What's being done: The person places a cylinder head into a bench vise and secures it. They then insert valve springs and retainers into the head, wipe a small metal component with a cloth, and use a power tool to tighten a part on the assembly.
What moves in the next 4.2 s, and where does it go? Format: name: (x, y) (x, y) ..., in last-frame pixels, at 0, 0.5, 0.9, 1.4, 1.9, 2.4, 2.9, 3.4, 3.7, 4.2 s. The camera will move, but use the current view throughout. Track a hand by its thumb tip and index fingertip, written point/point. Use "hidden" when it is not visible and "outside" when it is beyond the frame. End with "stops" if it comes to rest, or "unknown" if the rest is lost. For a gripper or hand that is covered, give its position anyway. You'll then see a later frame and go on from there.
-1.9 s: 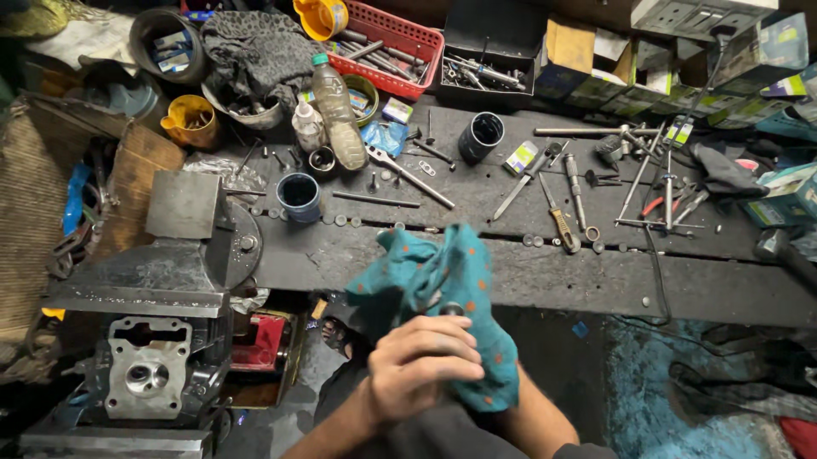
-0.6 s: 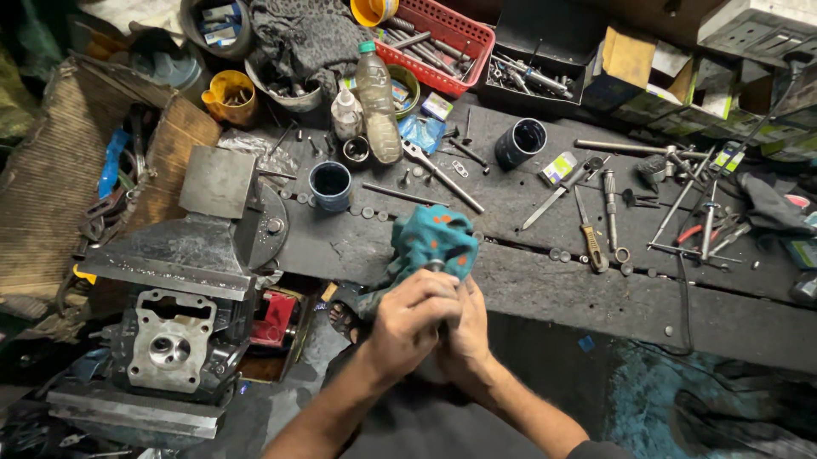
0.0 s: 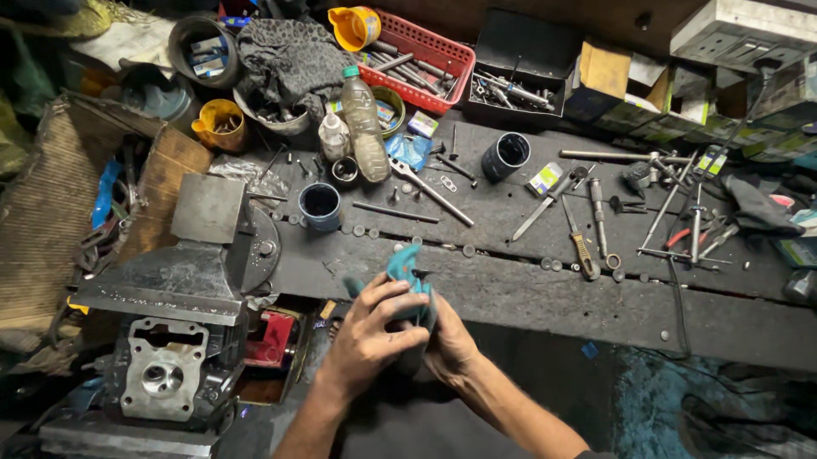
teal cloth with orange dots: (406, 283) (407, 366) (436, 339) (476, 288) (313, 12) (275, 45) stops
metal engine valve: (407, 319) (396, 346) (338, 342) (276, 405) (321, 444) (334, 363) (349, 326) (374, 329) (372, 327) (382, 332)
left hand: (412, 338)/(428, 334) (390, 364)/(399, 335) (307, 384)/(304, 343) (257, 443)/(232, 408) outside/(279, 433) (326, 369)/(325, 350) (364, 341)/(353, 305) (384, 344)/(382, 313) (382, 343)/(381, 314) (386, 346)/(389, 328)
right hand: (430, 293)/(406, 287) (411, 349)/(409, 348) (475, 317)/(476, 311) (464, 289)/(456, 296) outside/(351, 11) (372, 248)/(352, 233) (537, 181)/(525, 159) (519, 176)/(518, 164) (515, 179)/(517, 156) (509, 175)/(520, 147)

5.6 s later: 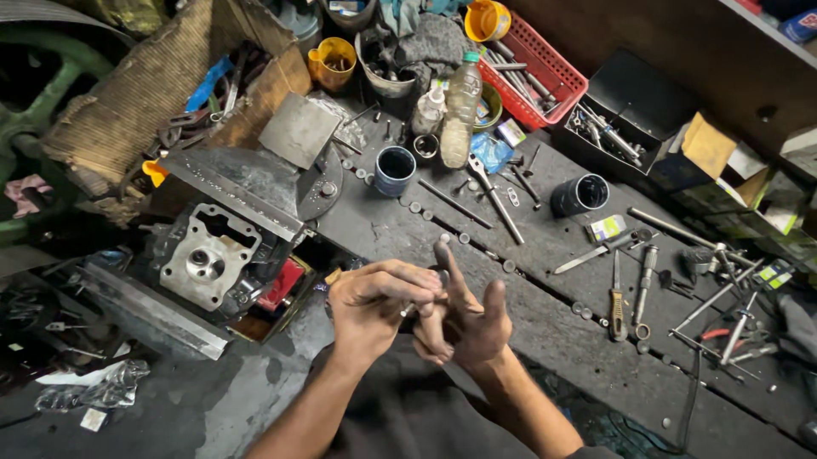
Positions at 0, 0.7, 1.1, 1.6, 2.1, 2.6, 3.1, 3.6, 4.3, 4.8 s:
metal engine valve: (416, 301) (409, 280) (400, 272) (424, 288) (409, 275) (420, 288) (423, 288) (413, 284) (299, 325) (210, 251)
left hand: (425, 303)/(425, 294) (412, 278)/(403, 283) (411, 284)/(387, 281) (426, 295)/(401, 291) (419, 289)/(393, 285) (425, 295)/(408, 292) (430, 297)/(411, 292) (422, 295)/(399, 290) (303, 346)/(304, 342) (148, 315)/(139, 318)
right hand: (510, 285)/(442, 247) (464, 322)/(439, 247) (420, 320)/(422, 259) (502, 297)/(444, 245) (480, 315)/(456, 245) (475, 324)/(446, 253) (483, 308)/(461, 243) (482, 323)/(432, 284) (323, 310)/(319, 289) (233, 255)/(226, 227)

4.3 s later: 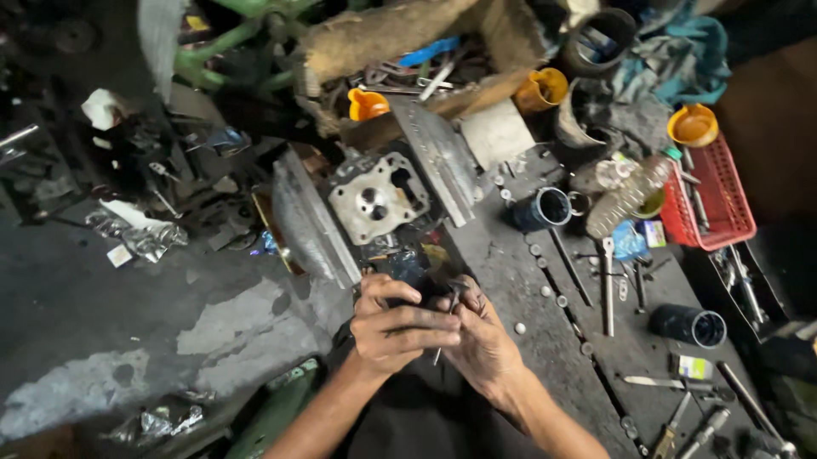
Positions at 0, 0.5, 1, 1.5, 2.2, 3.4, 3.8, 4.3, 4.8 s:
metal engine valve: (449, 312) (400, 206) (381, 207) (378, 220) (380, 222) (369, 222) (359, 217) (372, 219) (377, 213)
thin dark rod: (571, 265) (571, 265) (571, 265) (571, 265) (571, 265) (571, 265) (571, 265) (586, 292) (406, 249)
left hand: (443, 332)/(455, 331) (315, 227)/(309, 225) (314, 223)/(301, 216) (311, 232)/(291, 232) (360, 245)/(351, 229) (384, 269)/(365, 208) (370, 263)/(366, 215) (386, 243)/(378, 209) (393, 242)/(385, 208)
right hand: (463, 308)/(457, 286) (407, 217)/(422, 193) (396, 216)/(399, 199) (402, 254)/(375, 220) (417, 281)/(411, 254) (397, 250)/(388, 234) (400, 243)/(384, 242) (551, 253)/(565, 245) (417, 267)/(416, 257)

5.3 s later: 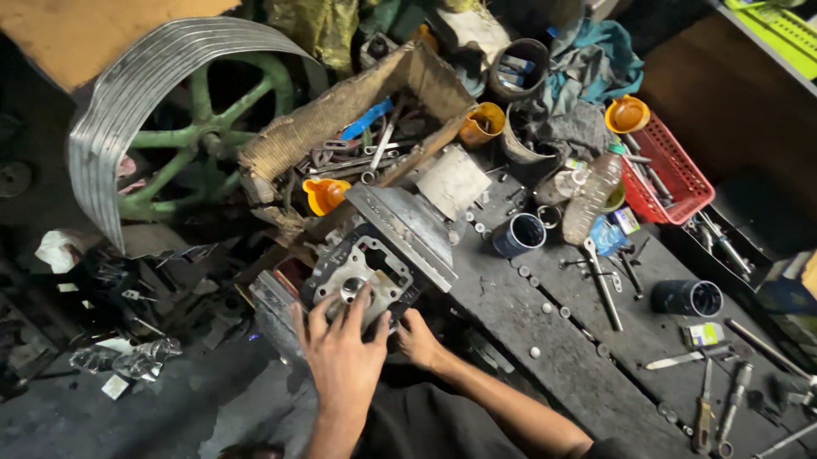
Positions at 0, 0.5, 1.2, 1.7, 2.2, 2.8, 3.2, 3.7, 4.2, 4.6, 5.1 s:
metal engine valve: (361, 293) (363, 293) hidden hidden (363, 303) (347, 293) (355, 274) (361, 264) (371, 263) stops
plastic bottle with green cap: (592, 198) (592, 198) (592, 198) (592, 198) (592, 198) (592, 198) (595, 191) (533, 273) (453, 320) (456, 312) (446, 323)
thin dark rod: (394, 326) hidden hidden hidden hidden (414, 331) hidden hidden hidden hidden hidden
left hand: (386, 314)/(367, 285) (383, 321)/(366, 284) (378, 322)/(365, 268) (378, 321)/(364, 264) (404, 378)/(392, 361) (392, 312)/(380, 306) (378, 300)/(357, 289) (388, 292)/(374, 285) (391, 292)/(384, 285) (395, 290)/(382, 286) (397, 289)/(388, 279)
right hand: (385, 315)/(374, 310) (384, 316)/(376, 292) (374, 327)/(370, 294) (381, 323)/(376, 287) (390, 316)/(381, 294) (602, 210)/(628, 206) (583, 188)/(604, 163) (536, 292)/(517, 247) (432, 341)/(435, 285) stops

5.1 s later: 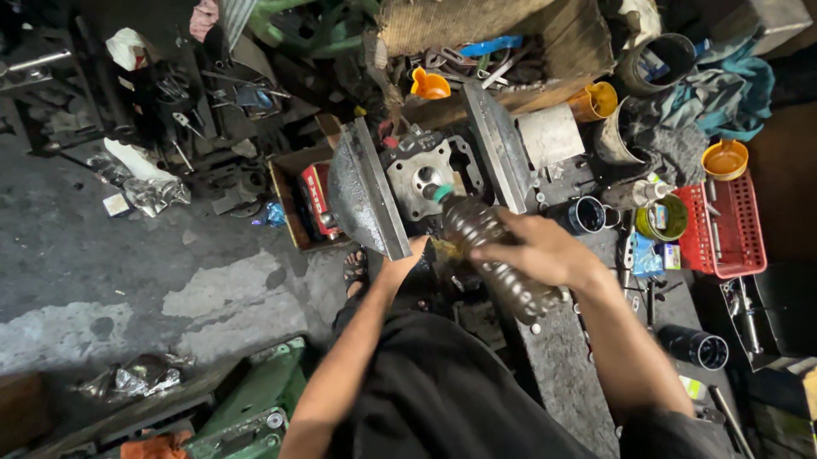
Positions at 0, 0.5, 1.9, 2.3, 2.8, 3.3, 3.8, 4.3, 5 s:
metal engine valve: (429, 191) (428, 190) (406, 192) (412, 195) (416, 202) (418, 212) (421, 216) (426, 218) (428, 219)
plastic bottle with green cap: (494, 252) (496, 254) (652, 239) (661, 237) stops
left hand: (437, 223)/(431, 212) (437, 224)/(431, 222) (419, 228)/(409, 227) (419, 232)/(408, 223) (420, 231)/(403, 219) (421, 240)/(420, 240) (422, 231)/(414, 228) (421, 230)/(409, 221) (426, 229)/(414, 212)
right hand: (481, 254)/(494, 214) (482, 254)/(498, 208) (642, 239)/(684, 223) (637, 269)/(681, 272) (428, 197)/(411, 195) (428, 209)/(407, 203) (425, 219)/(416, 212) (426, 214)/(401, 211) (425, 228)/(412, 221)

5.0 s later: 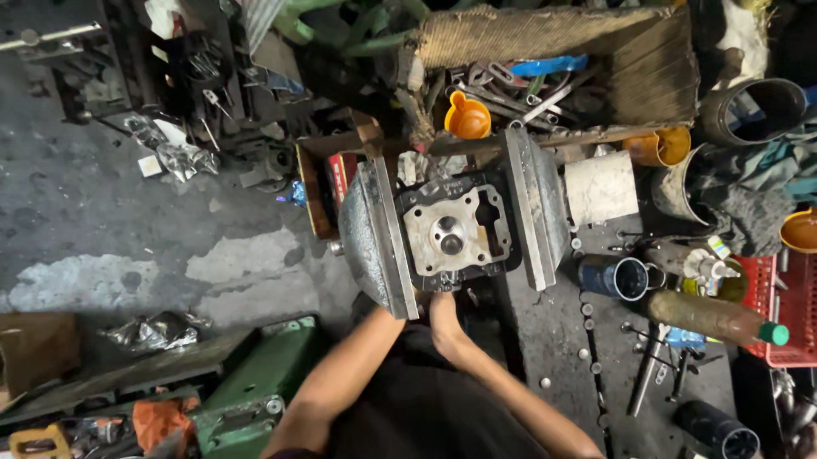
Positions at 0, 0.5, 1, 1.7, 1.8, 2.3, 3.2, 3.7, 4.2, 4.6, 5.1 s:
metal engine valve: (451, 244) (451, 243) (454, 247) (451, 250) (450, 249) (452, 249) (446, 248) (427, 249) (383, 233) hidden hidden
right hand: (446, 253)/(434, 241) (444, 250)/(429, 237) (441, 250)/(425, 238) (439, 251)/(420, 240) (438, 248)/(417, 236) (448, 257)/(432, 243) (450, 256)/(426, 248) (433, 253)/(424, 244) (439, 246)/(439, 237) (463, 313)/(465, 299) outside

